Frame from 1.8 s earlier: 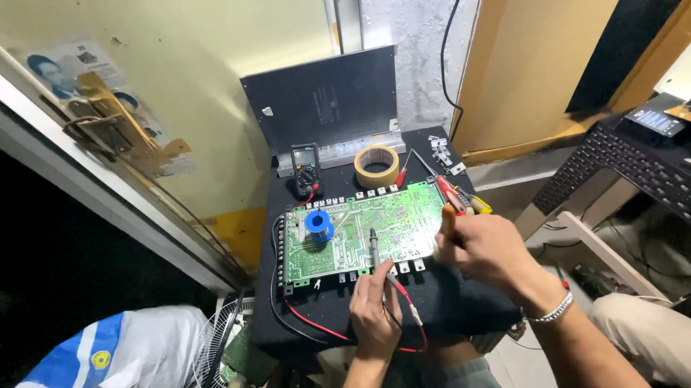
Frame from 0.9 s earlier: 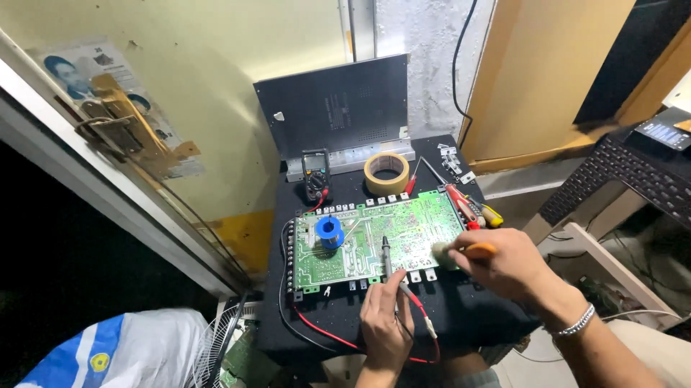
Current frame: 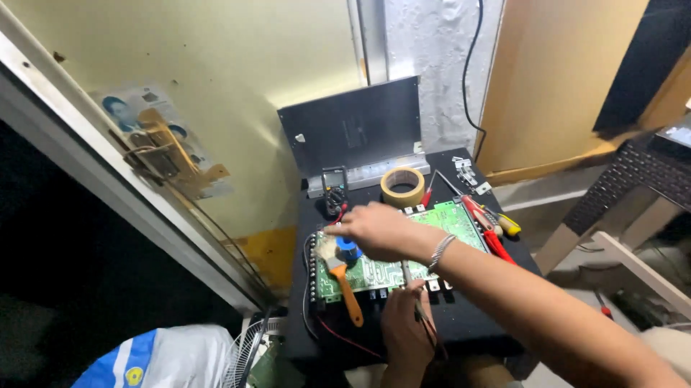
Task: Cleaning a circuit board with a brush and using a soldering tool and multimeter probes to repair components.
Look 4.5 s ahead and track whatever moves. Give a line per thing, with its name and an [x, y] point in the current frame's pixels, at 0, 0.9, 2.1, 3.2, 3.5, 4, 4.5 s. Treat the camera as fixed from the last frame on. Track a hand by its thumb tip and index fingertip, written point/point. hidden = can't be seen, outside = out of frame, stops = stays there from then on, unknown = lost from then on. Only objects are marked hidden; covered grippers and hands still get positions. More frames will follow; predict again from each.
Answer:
grey multimeter probe with black lead: [408, 278] [435, 277] [443, 293] [445, 290] stops
red and grey multimeter probe: [426, 323] [521, 301] [499, 303] [495, 302] [493, 302] [496, 299] [499, 300]
left hand: [422, 293]/[422, 282] [435, 293]/[431, 280] [447, 294]/[440, 294] [447, 295]/[442, 297] [448, 294]/[444, 296] [448, 291]/[442, 290] [447, 290]/[441, 289]
right hand: [360, 235]/[328, 234] [517, 292]/[514, 281] [485, 292]/[482, 278] [480, 293]/[478, 281] [478, 293]/[476, 281] [482, 292]/[477, 276] [484, 291]/[478, 276]

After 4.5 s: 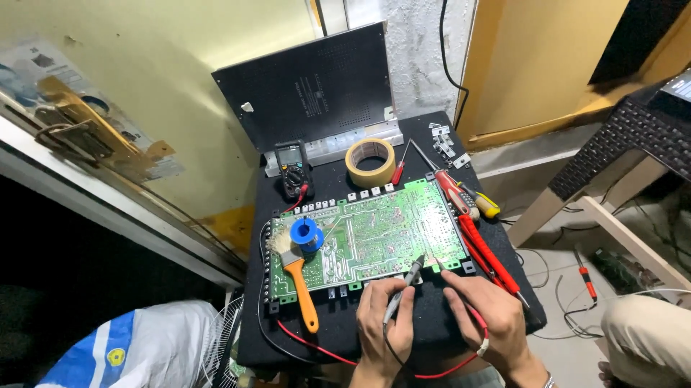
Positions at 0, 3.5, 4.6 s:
grey multimeter probe with black lead: [406, 285] [453, 310] [454, 309]
red and grey multimeter probe: [464, 302] [468, 331] [470, 329]
left hand: [408, 289]/[403, 286] [390, 367]/[440, 387] [401, 376]/[395, 379]
right hand: [448, 291]/[443, 273] [439, 303]/[434, 287] [441, 302]/[437, 287]

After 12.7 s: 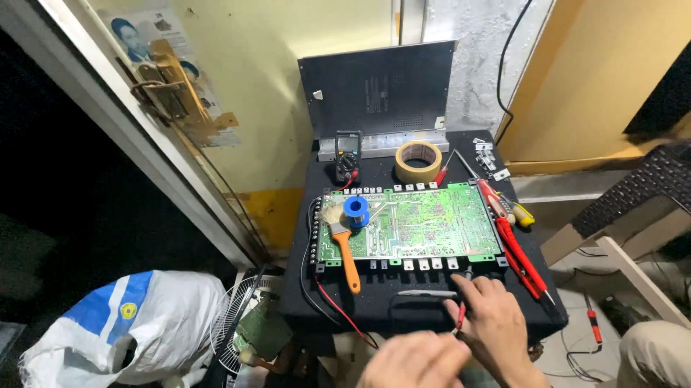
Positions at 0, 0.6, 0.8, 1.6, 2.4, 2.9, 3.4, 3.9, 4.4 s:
grey multimeter probe with black lead: [428, 293] [434, 289] [435, 284] [424, 287] [419, 292] [411, 296] stops
red utility knife: [519, 258] [519, 258] [519, 258] [519, 258] [534, 240] [525, 188] [510, 206] [505, 209] [504, 208]
left hand: [443, 352]/[445, 325] [408, 298]/[404, 295] [405, 296]/[401, 295] [406, 300]/[397, 282] [398, 315]/[391, 306] [376, 283]/[366, 276] [306, 226]/[303, 218] [312, 228]/[311, 221] [311, 229]/[311, 221]
right hand: [446, 303]/[454, 278] [461, 296]/[461, 271] [461, 291]/[465, 282] [466, 304]/[455, 274] [541, 266]/[538, 268] [474, 197]/[471, 190] [466, 217]/[461, 210] [461, 221]/[456, 216] [462, 221]/[458, 216]

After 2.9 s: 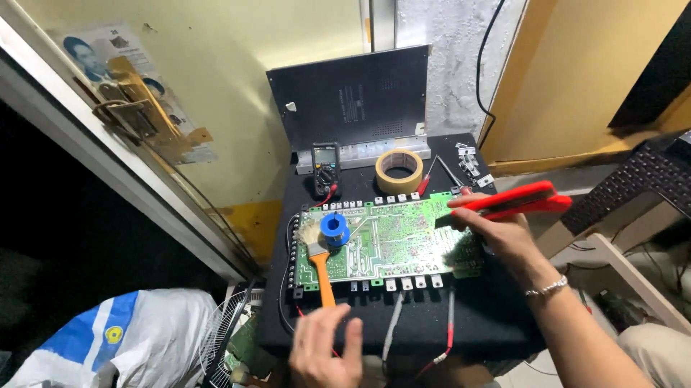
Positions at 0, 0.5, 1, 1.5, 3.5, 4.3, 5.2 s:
red utility knife: [510, 202] [495, 221] [491, 222] [490, 222] [473, 222] [490, 217] [489, 219]
left hand: [354, 316]/[345, 307] [284, 250]/[281, 240] [291, 252]/[290, 244] [290, 253]/[290, 244] stops
right hand: [457, 214]/[453, 206] [450, 234]/[444, 227] [446, 238]/[441, 232] [446, 238]/[442, 232] [440, 243]/[442, 240] [445, 239]/[445, 238] [445, 240]/[443, 238]

